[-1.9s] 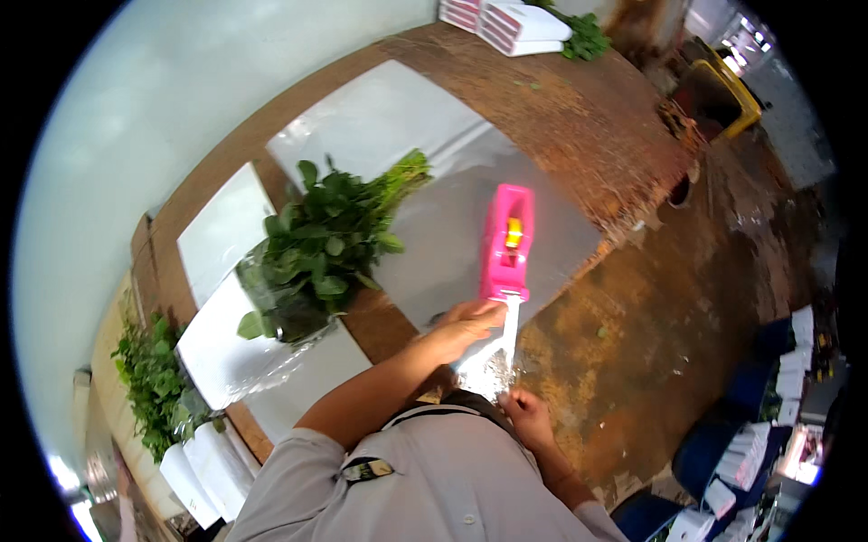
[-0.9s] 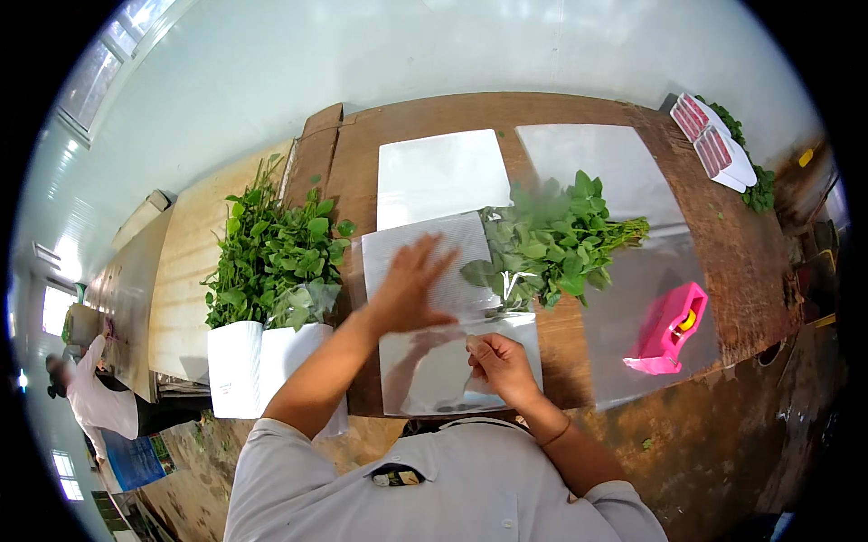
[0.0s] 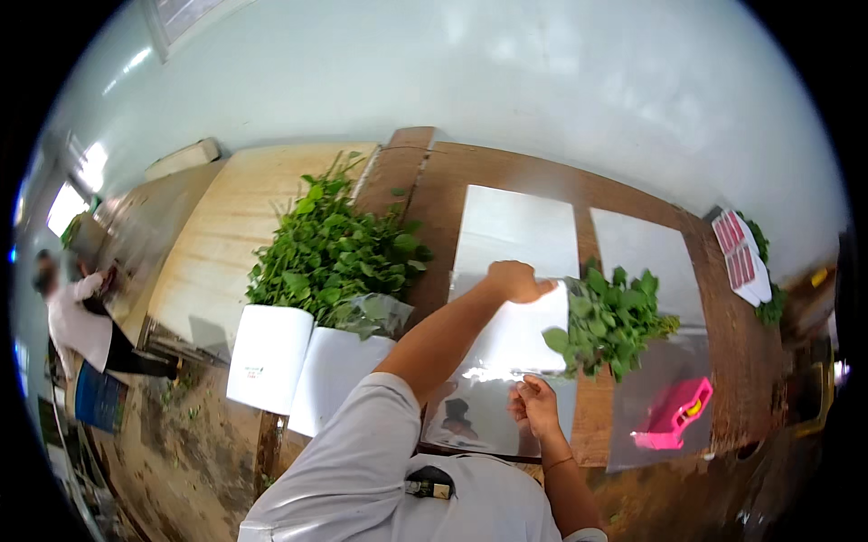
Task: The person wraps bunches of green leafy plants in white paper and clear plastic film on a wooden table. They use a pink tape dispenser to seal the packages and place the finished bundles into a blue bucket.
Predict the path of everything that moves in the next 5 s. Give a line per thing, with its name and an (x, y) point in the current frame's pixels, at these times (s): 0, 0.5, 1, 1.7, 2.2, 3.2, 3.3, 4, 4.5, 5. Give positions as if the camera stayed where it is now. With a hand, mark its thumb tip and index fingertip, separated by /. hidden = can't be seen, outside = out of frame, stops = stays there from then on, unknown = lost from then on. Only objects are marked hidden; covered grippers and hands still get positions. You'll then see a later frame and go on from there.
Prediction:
film-wrapped bundle of light pink roses: (542, 325) (385, 341) (354, 342) (352, 294) (303, 531) hidden hidden hidden hidden outside
film-wrapped bundle of dark pink roses: (342, 366) (342, 366) (342, 366) (367, 354) hidden hidden hidden hidden hidden outside
left hand: (555, 287)/(526, 285) (330, 372)/(325, 314) (285, 422)/(284, 393) (358, 406)/(350, 385) (397, 490)/(405, 474) unknown
right hand: (523, 385)/(520, 387) (430, 387)/(421, 373) (424, 373)/(418, 367) (338, 369)/(337, 367) (322, 464)/(322, 461) outside outside outside outside outside

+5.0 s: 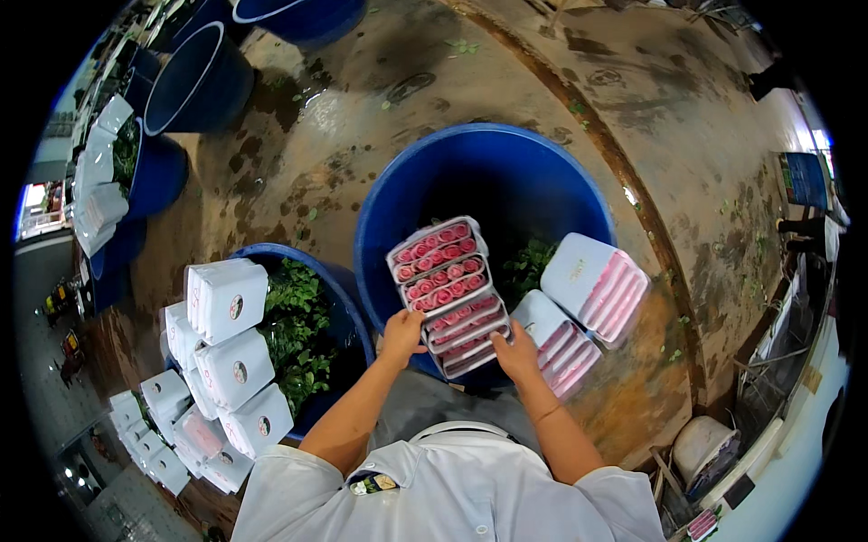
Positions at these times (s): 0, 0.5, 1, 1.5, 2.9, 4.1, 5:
film-wrapped bundle of light pink roses: (437, 262) (442, 297) (448, 275) (487, 232) (570, 189) (572, 197) (575, 200)
film-wrapped bundle of dark pink roses: (464, 332) (461, 357) (461, 357) (461, 357) (419, 288) (509, 267) (504, 271)
left hand: (423, 312)/(425, 319) (417, 348)/(418, 345) (424, 321)/(417, 303) (443, 247)/(441, 249) (376, 308)/(385, 297) (490, 307)/(495, 311) (497, 328)/(481, 308)
right hand: (497, 334)/(506, 323) (497, 334)/(511, 315) (472, 277)/(494, 249) (518, 245)/(530, 222) (601, 192)/(604, 193) (583, 209)/(587, 210) (501, 282)/(504, 279)

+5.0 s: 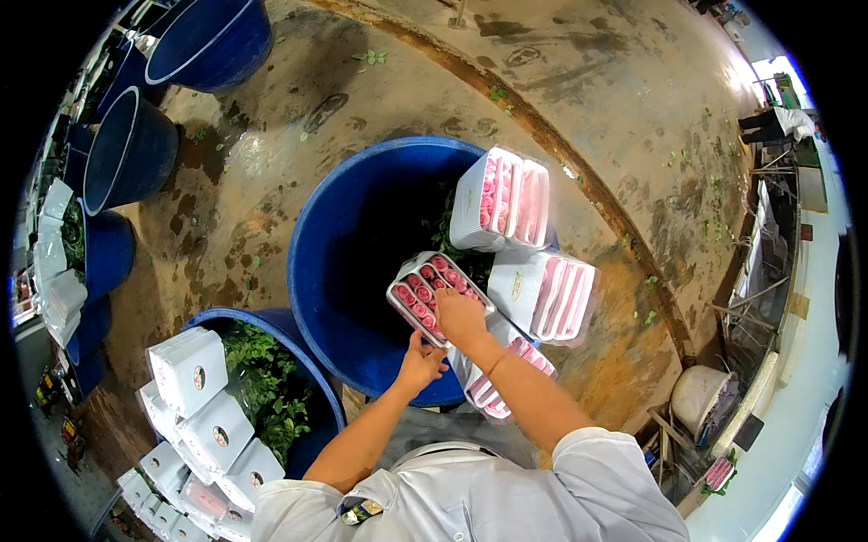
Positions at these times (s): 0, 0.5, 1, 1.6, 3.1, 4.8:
film-wrapped bundle of dark pink roses: (437, 295) (446, 299) (460, 294) (463, 285) (452, 275) (469, 275)
white-wrapped bundle of pink roses: (542, 294) (542, 294) (542, 294) (542, 294) (543, 290) (551, 275)
left hand: (446, 350)/(428, 331) (420, 328)/(406, 321) (441, 322)/(437, 325) (451, 319)/(462, 320) (476, 399)/(465, 387) (468, 393)/(451, 382)
right hand: (439, 304)/(441, 300) (446, 312)/(447, 311) (515, 199)/(525, 203) (516, 196)/(523, 200) (547, 313)/(563, 283) (479, 312)/(471, 298)

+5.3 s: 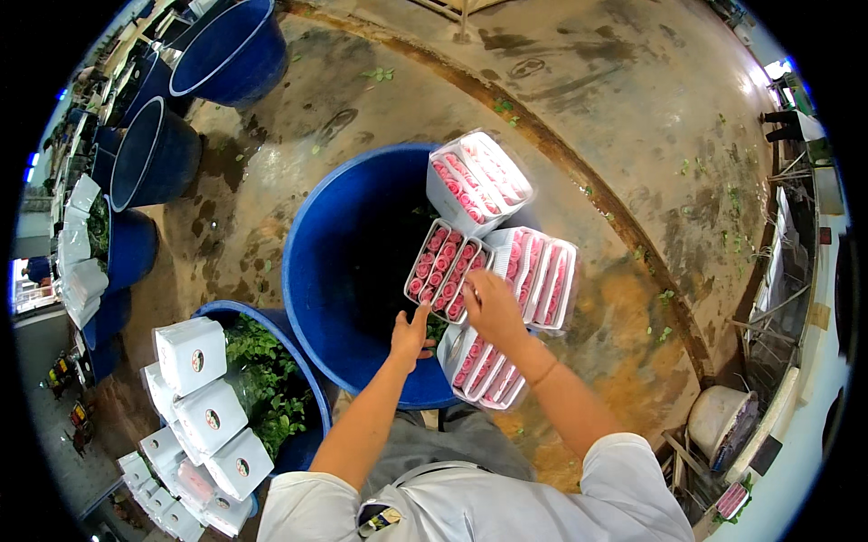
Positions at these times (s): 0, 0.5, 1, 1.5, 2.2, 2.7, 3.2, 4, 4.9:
film-wrapped bundle of dark pink roses: (448, 270) (443, 300) (449, 296) (450, 292) (450, 281) (450, 281) (450, 281) (450, 281) (372, 339)
left hand: (428, 304)/(406, 312) (429, 317)/(435, 315) (441, 326)/(436, 317) (438, 327)/(435, 326) (427, 347)/(427, 366) (391, 378)/(394, 381) (369, 436)/(371, 438) (444, 461)/(443, 457) (361, 373)/(363, 368)
right hand: (469, 289)/(469, 278) (418, 254)/(424, 247) (426, 258)/(434, 248) (486, 290)/(483, 277) (502, 341)/(501, 327) (495, 386)/(501, 365) (501, 493)/(504, 483) outside (495, 475)/(497, 473)

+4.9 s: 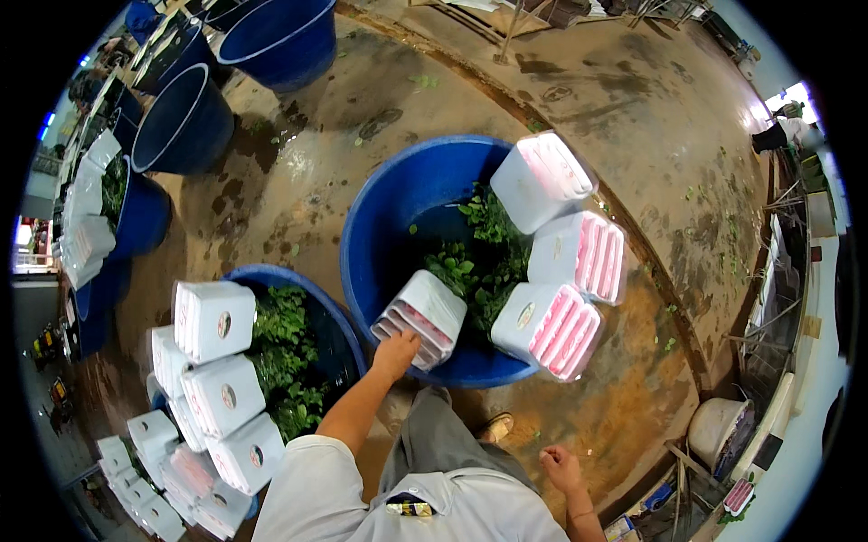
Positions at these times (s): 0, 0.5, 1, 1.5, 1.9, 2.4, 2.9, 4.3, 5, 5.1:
film-wrapped bundle of dark pink roses: (420, 318) (430, 296) (454, 262) (458, 273) (458, 278) (462, 265) (484, 280) (539, 258) stops
left hand: (410, 350)/(413, 345) (427, 305)/(424, 309) (451, 261)/(447, 263) (452, 285)/(453, 284) (436, 283)/(433, 260) (437, 286)/(427, 262) (448, 296)/(449, 269) (471, 295)/(455, 280) (496, 362)/(493, 357) (465, 362)/(463, 358)
right hand: (543, 455)/(543, 455) (551, 453)/(550, 455) (561, 422)/(561, 421) (507, 284)/(509, 265) (493, 263)/(494, 249) (499, 291)/(500, 291) (511, 303)/(512, 304) (556, 410)/(552, 407) (593, 447)/(587, 446) (576, 466)/(572, 461)

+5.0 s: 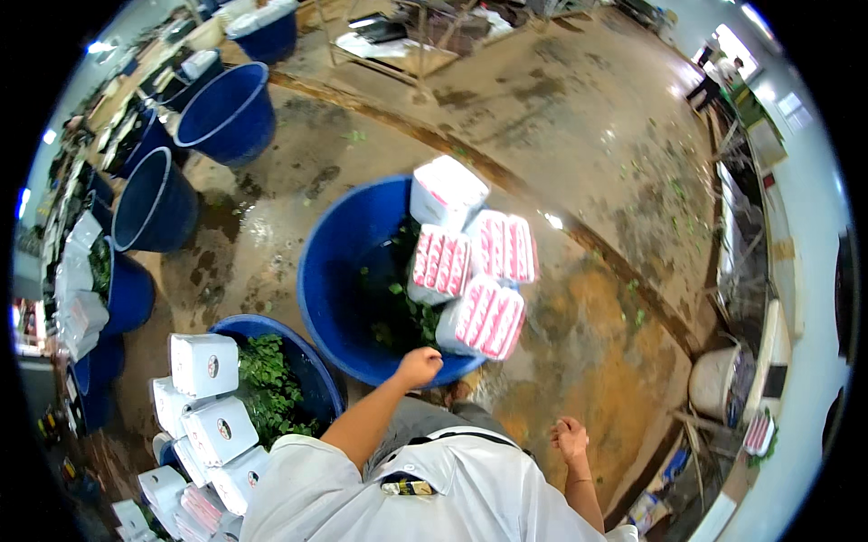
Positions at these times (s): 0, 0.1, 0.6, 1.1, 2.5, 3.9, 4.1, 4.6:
left hand: (440, 362)/(438, 360) (416, 370)/(415, 368) (446, 394)/(439, 393) (563, 496)/(562, 492) (666, 535)/(663, 532) outside outside outside
right hand: (560, 422)/(555, 422) (548, 443)/(544, 441) (528, 509)/(524, 507) outside outside outside unknown

